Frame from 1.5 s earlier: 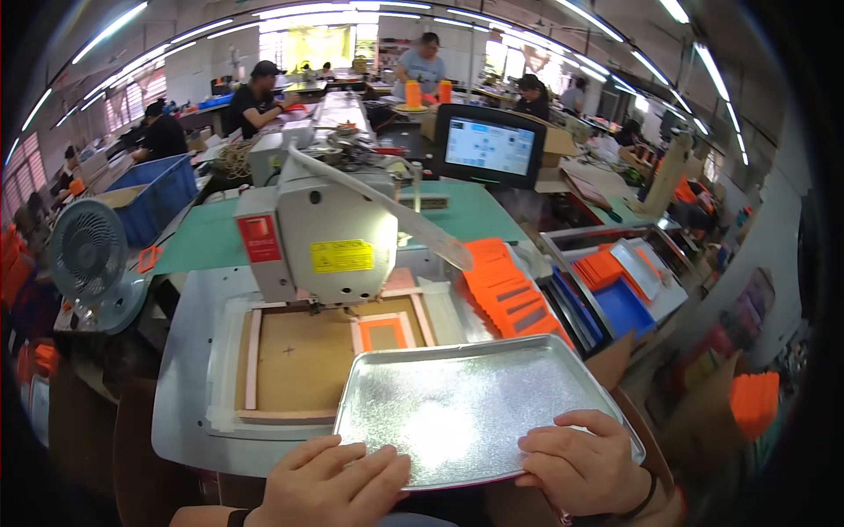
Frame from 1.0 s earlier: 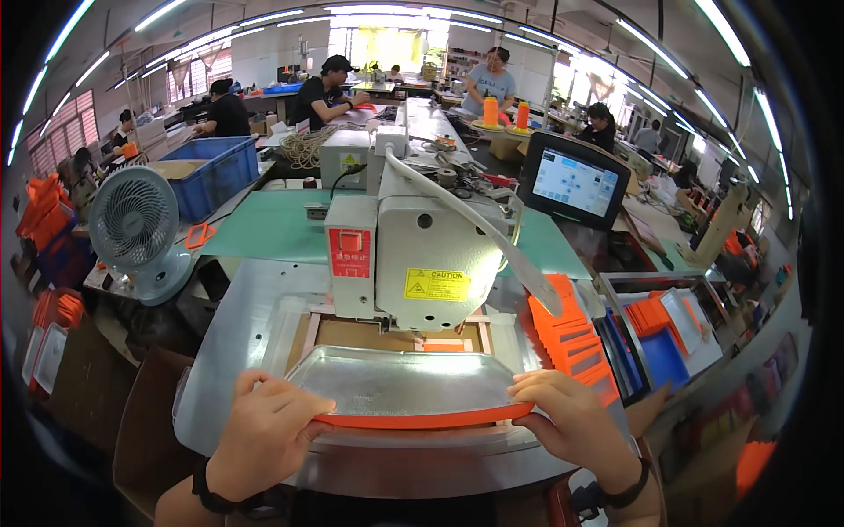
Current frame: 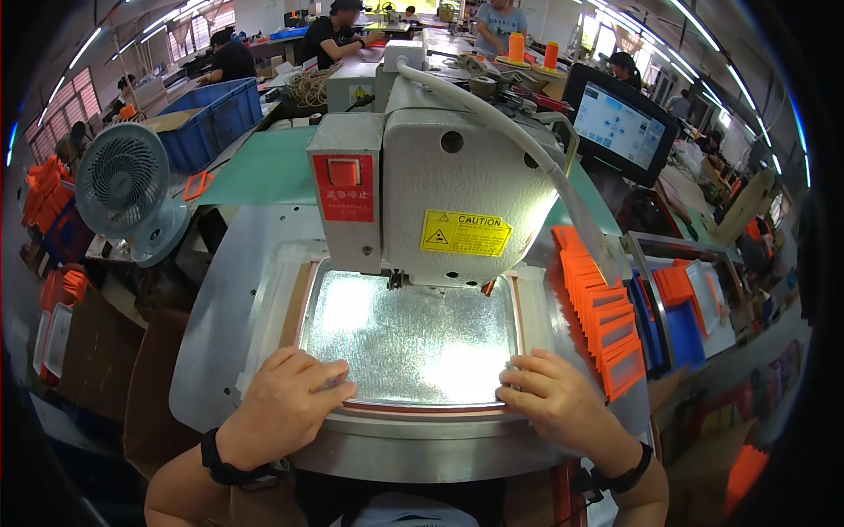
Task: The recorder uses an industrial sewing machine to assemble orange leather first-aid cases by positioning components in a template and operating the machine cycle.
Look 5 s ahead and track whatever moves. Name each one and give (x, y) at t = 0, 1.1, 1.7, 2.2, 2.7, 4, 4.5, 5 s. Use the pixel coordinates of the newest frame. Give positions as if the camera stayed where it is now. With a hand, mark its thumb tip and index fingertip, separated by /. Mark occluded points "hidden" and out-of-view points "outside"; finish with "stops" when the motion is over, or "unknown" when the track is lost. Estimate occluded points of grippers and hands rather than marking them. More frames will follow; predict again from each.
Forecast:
orange case shell with silver lining: (410, 343) (422, 343) (438, 333) (438, 345) (416, 347) (410, 349) (413, 350) (389, 345)
left hand: (329, 399)/(348, 390) (383, 402)/(424, 351) (382, 422)/(406, 351) (387, 430)/(409, 363) (404, 412)/(426, 356) unknown
right hand: (516, 405)/(507, 393) (516, 406)/(514, 401) (527, 359)/(502, 344) (516, 368)/(514, 356) (507, 393)/(509, 340) (514, 391)/(514, 318) (513, 392)/(514, 318) (493, 393)/(495, 318)

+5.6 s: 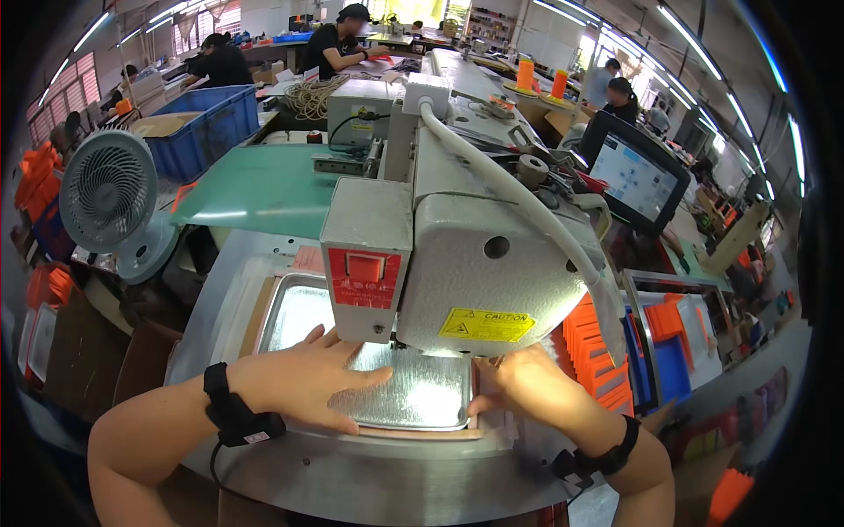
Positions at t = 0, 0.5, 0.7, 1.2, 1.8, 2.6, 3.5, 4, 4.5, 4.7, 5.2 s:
orange case shell with silver lining: (373, 368) (386, 361) (401, 366) (419, 373) (410, 344) (401, 371) (334, 390) (303, 365) (163, 369) (157, 353) (202, 320)
left hand: (353, 431)/(387, 375) (360, 390)/(387, 336) (378, 386)/(392, 334) (404, 391)/(408, 346) (416, 390)/(405, 334) (302, 360)/(301, 309) (220, 431)/(229, 383) (320, 453)/(309, 409) (167, 445)/(167, 429) (172, 456)/(170, 432) (209, 418)/(214, 392)
right hand: (471, 416)/(477, 354) (468, 370)/(469, 316) (481, 363)/(480, 301) (508, 356)/(505, 308) (503, 360)/(493, 311) (506, 415)/(508, 381) (452, 411)/(443, 370) (424, 414)/(415, 381) (419, 443)/(399, 416) (448, 426)/(442, 421) (490, 345)/(486, 347)

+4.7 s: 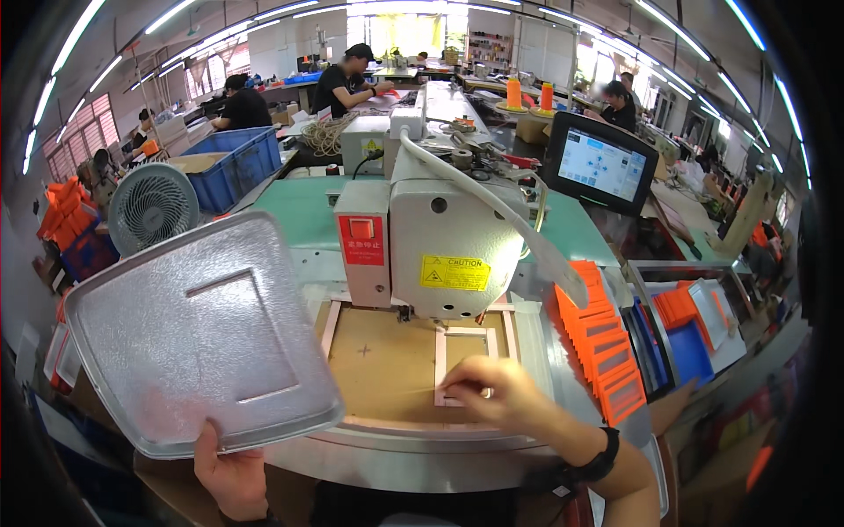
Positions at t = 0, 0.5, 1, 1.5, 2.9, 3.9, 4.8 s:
orange case shell with silver lining: (200, 337) (240, 314) (261, 339) (281, 336) (200, 379) hidden hidden
orange-framed clear label window: hidden hidden hidden hidden hidden (617, 398) (512, 367)
left hand: (203, 421)/(204, 401) (242, 390)/(248, 370) (268, 412)/(265, 380) (291, 388)/(288, 364) (140, 369)/(138, 348) (336, 364)/(354, 320) (444, 380)/(451, 338)
right hand: (450, 392)/(445, 389) (487, 324)/(484, 327) (487, 346)/(486, 342) (481, 313)/(481, 322) (437, 467)/(447, 404) (602, 429)/(627, 402) (552, 385)/(540, 389)

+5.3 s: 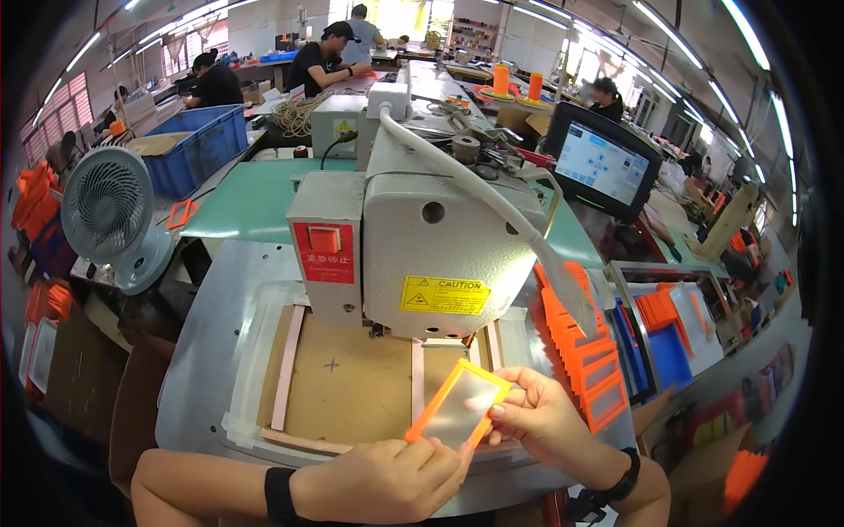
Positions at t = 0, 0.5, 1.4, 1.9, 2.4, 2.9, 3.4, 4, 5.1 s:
orange-framed clear label window: (458, 410) (453, 379) (447, 386) (448, 388) (447, 388) stops
left hand: (426, 471)/(456, 449) (385, 409)/(409, 385) (399, 418)/(417, 384) (420, 424)/(434, 378) (419, 426)/(430, 374) (415, 428)/(436, 390) (433, 439)/(460, 404) (442, 446)/(458, 405) (401, 435)/(437, 414)
right hand: (496, 401)/(484, 383) (472, 362)/(473, 351) (466, 374)/(471, 364) (469, 376)/(461, 357) (476, 370)/(463, 352) (477, 375)/(467, 350) (469, 400)/(466, 357) (474, 378)/(461, 361) (465, 398)/(447, 367)

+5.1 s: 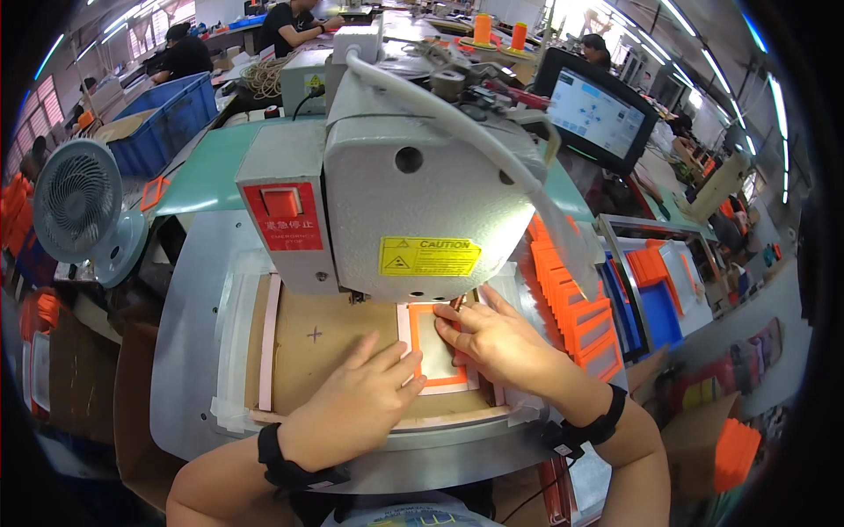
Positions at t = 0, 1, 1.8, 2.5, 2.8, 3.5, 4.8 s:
orange case shell with silver lining: (593, 487) (593, 487) (600, 453) (714, 417) (600, 458) (403, 382) (377, 354)
orange-framed clear label window: (437, 344) (434, 341) (432, 329) (426, 327) (426, 327) (426, 327) hidden
left hand: (392, 404)/(427, 379) (423, 399)/(447, 376) (406, 392)/(443, 364) (425, 420)/(470, 393) outside (301, 443)/(294, 422) (310, 426)/(315, 412)
right hand: (456, 360)/(436, 327) (483, 360)/(456, 338) (564, 486)/(587, 471) (718, 468)/(710, 470) (621, 519)/(642, 506) (529, 421)/(540, 399) (484, 410)/(481, 391)

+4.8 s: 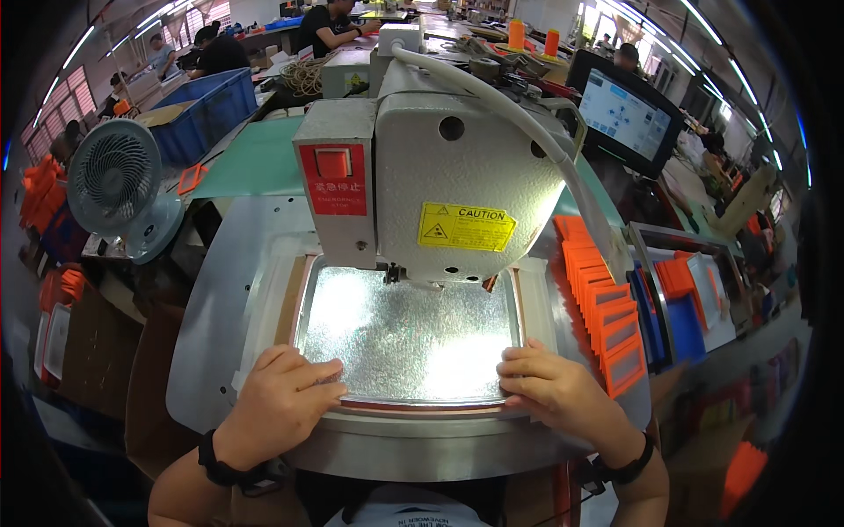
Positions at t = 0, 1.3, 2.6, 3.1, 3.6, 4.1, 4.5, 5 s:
orange case shell with silver lining: (407, 339) (432, 329) (413, 341) (408, 344) (404, 342) (369, 331) (371, 308) (395, 305)
left hand: (333, 406)/(340, 392) (385, 421)/(415, 348) (413, 413)/(444, 348) (407, 412)/(439, 350) (407, 413)/(436, 351) (364, 408)/(400, 347) (364, 378)/(398, 316) (371, 331)/(384, 284)
right hand: (509, 403)/(508, 382) (522, 316)/(507, 309) (518, 383)/(516, 314) (518, 381)/(513, 313) (515, 390)/(513, 318) (477, 386)/(479, 314) (477, 356)/(478, 301) (480, 301)/(480, 267)

